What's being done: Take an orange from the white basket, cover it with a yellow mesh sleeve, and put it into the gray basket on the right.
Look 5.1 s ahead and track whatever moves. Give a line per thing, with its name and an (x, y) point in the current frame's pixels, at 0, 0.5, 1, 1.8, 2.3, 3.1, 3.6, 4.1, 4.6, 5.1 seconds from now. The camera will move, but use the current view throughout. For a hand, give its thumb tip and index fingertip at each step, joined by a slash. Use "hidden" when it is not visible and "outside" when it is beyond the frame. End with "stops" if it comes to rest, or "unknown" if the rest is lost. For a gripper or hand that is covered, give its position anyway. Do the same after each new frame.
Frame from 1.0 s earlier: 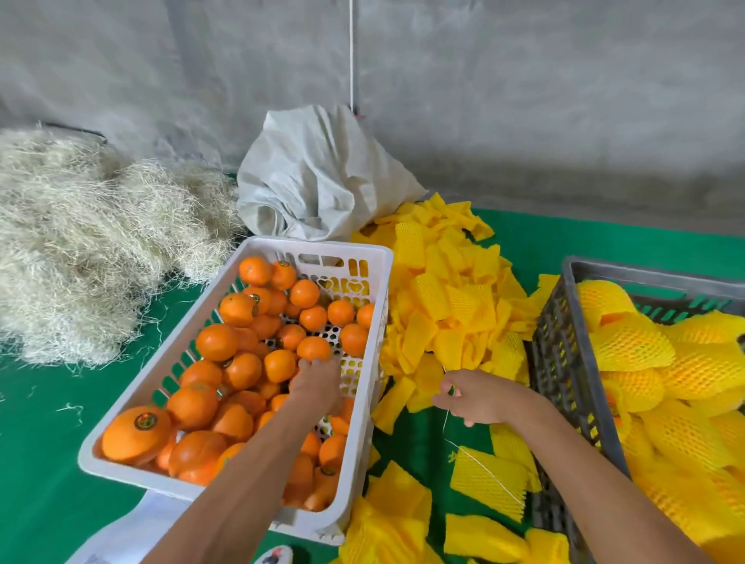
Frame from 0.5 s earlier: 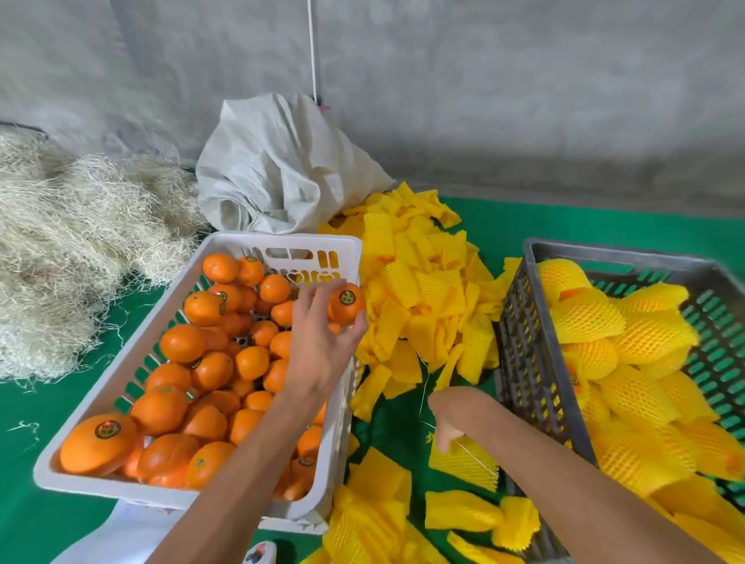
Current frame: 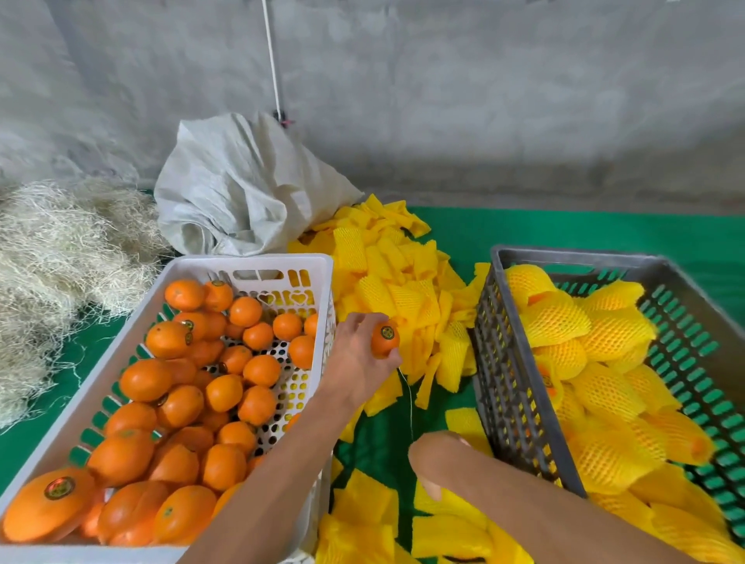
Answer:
orange with sticker: (382, 337) (374, 328) (370, 336) (367, 337) (383, 357) (381, 321) (379, 331) (387, 318) (399, 328) (377, 323)
yellow foam mesh sleeve: (448, 500) (406, 299) (385, 304) (394, 316) (414, 335) (422, 316) (409, 323) (404, 340) (410, 329) (386, 316)
left hand: (398, 349)/(388, 317) (377, 321)/(383, 307) (382, 302)/(373, 320) (388, 336)/(388, 334) (392, 329)/(385, 327) (374, 300)/(380, 300) (360, 315)/(386, 309) (377, 303)/(400, 315) (402, 326)/(385, 326) (392, 328)/(374, 303)
right hand: (441, 490)/(435, 463) (408, 305)/(413, 304) (389, 315)/(378, 319) (410, 320)/(397, 301) (423, 315)/(418, 310) (431, 283)/(417, 295) (392, 298)/(393, 289) (400, 293)/(393, 286) (411, 301)/(407, 296) (401, 300)/(394, 308)

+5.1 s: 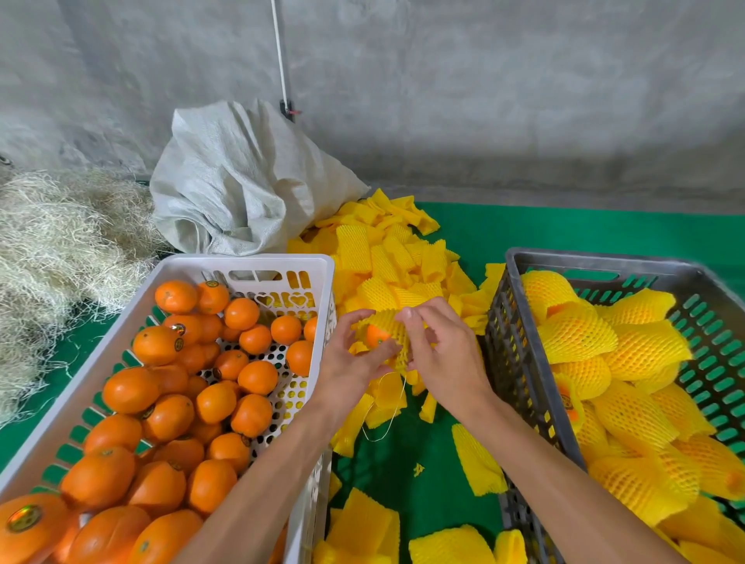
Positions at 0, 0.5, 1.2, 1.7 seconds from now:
orange with sticker: (380, 335) (381, 317) (396, 334) (479, 310)
yellow foam mesh sleeve: (390, 329) (383, 315) (396, 333) (479, 310)
left hand: (396, 340)/(377, 311) (357, 314)/(365, 295) (383, 312)/(391, 319) (476, 312)/(470, 292)
right hand: (407, 311)/(399, 320) (382, 338)/(412, 302) (381, 357)/(406, 305) (469, 344)/(504, 281)

